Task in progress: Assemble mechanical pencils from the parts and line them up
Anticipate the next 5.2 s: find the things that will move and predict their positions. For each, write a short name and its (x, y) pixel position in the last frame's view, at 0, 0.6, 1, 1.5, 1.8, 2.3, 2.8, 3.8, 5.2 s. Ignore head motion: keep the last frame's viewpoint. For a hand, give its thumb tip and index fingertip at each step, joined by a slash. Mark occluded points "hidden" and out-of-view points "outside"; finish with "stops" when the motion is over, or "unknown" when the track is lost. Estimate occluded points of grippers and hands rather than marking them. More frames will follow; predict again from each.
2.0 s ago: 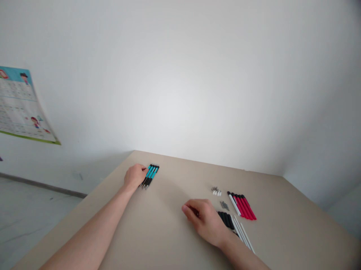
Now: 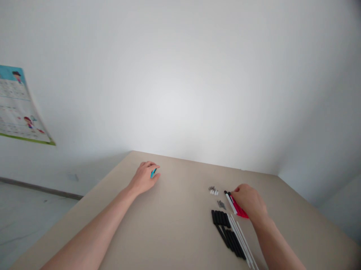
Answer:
red pencil barrel: (244, 205) (244, 205) (245, 203) (175, 202) (180, 196) (176, 192) (175, 190) (177, 194) (178, 196)
left hand: (158, 173)/(160, 168) (167, 181)/(170, 182) (174, 192)/(178, 193) (180, 209)/(181, 207) (179, 200)/(176, 204) (174, 193)/(173, 201) (176, 192)/(180, 195) (176, 197)/(178, 202) (176, 200)/(181, 204)
right hand: (237, 194)/(236, 196) (246, 197)/(247, 197) (243, 193)/(248, 196) (179, 208)/(180, 209) (187, 200)/(186, 201) (224, 189)/(222, 191) (221, 191)/(219, 194) (192, 197)/(191, 200) (191, 199)/(187, 199)

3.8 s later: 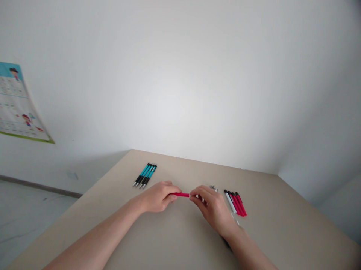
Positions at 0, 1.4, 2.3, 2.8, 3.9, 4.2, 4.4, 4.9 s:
left hand: (177, 197)/(178, 202) (177, 200)/(182, 203) (179, 194)/(177, 197) (178, 195)/(177, 198) (180, 202)/(180, 205) (179, 196)/(184, 200) (177, 192)/(184, 194) (177, 192)/(178, 196)
right hand: (193, 196)/(191, 199) (192, 199)/(188, 199) (236, 208)/(233, 208) (235, 212)/(233, 211) (189, 197)/(185, 196) (191, 198)/(180, 191) (194, 197)/(189, 189) (198, 197)/(194, 202)

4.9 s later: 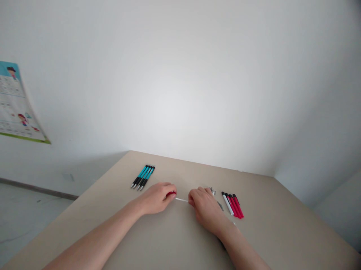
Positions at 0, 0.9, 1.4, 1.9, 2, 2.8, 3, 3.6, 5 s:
left hand: (175, 194)/(176, 199) (175, 194)/(173, 199) (178, 203)/(175, 208) (178, 203)/(172, 210) (177, 202)/(172, 211) stops
right hand: (196, 200)/(192, 204) (188, 197)/(188, 204) (186, 199)/(187, 209) (185, 200)/(186, 209) (185, 201)/(184, 204) (216, 190)/(214, 193) (214, 192)/(212, 195) (214, 190)/(214, 196) (217, 200)/(217, 203)

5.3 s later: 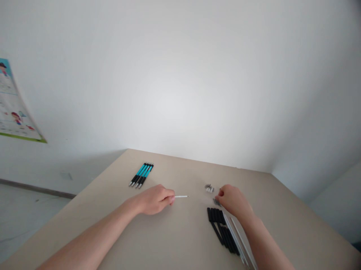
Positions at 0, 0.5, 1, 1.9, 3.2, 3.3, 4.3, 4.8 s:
small metal spring: hidden hidden hidden (189, 192) (185, 197) (185, 197) (185, 198) hidden
slim black front tube: (217, 233) (217, 233) (217, 233) (217, 233) (217, 233) (217, 233) (194, 202) (189, 201)
right hand: (219, 197)/(219, 199) (220, 198)/(218, 200) (205, 196)/(203, 202) (192, 193)/(191, 196) (212, 211)/(217, 218) (215, 216)/(221, 223) (198, 205)/(196, 209) (191, 202)/(185, 203)

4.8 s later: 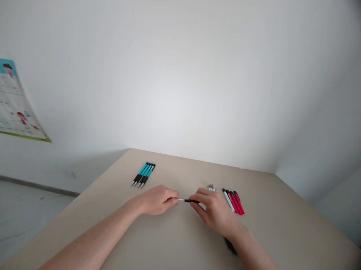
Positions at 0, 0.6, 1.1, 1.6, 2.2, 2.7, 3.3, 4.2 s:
slim black front tube: (192, 201) (186, 202) (184, 198) (184, 200) (184, 199) (185, 199) (186, 197) (186, 201)
left hand: (178, 200)/(175, 207) (178, 204)/(179, 206) (177, 200)/(175, 206) (176, 201)/(179, 201) (178, 200)/(177, 203) (179, 201)/(180, 201) (177, 197)/(177, 202) (179, 198)/(176, 202)
right hand: (193, 202)/(188, 203) (186, 203)/(182, 205) (186, 203)/(183, 199) (190, 200)/(190, 210) (188, 199)/(189, 207) (187, 200)/(187, 206) (190, 197)/(193, 208) (189, 198)/(196, 212)

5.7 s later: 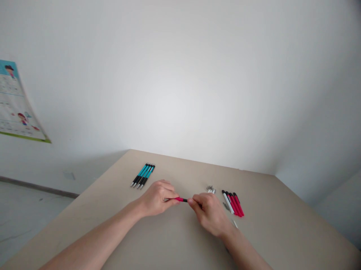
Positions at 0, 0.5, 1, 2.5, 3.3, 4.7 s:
red pencil barrel: (177, 199) (174, 195) (174, 198) (173, 186) (173, 193) (174, 198)
thin white lead tube: hidden (194, 195) (194, 199) (192, 186) hidden hidden
slim black front tube: (186, 200) (187, 195) (187, 199) (184, 186) (185, 193) (183, 200)
black rubber grip sleeve: hidden (212, 217) (212, 216) (197, 191) (197, 194) (190, 202)
left hand: (180, 200)/(175, 205) (177, 197)/(174, 202) (177, 199)/(174, 205) (174, 187)/(175, 191) (176, 193)/(174, 200) (178, 200)/(176, 206)
right hand: (190, 199)/(199, 214) (211, 187)/(216, 197) (218, 227)/(211, 210) (200, 199)/(197, 187) (200, 198)/(194, 195) (190, 205)/(186, 203)

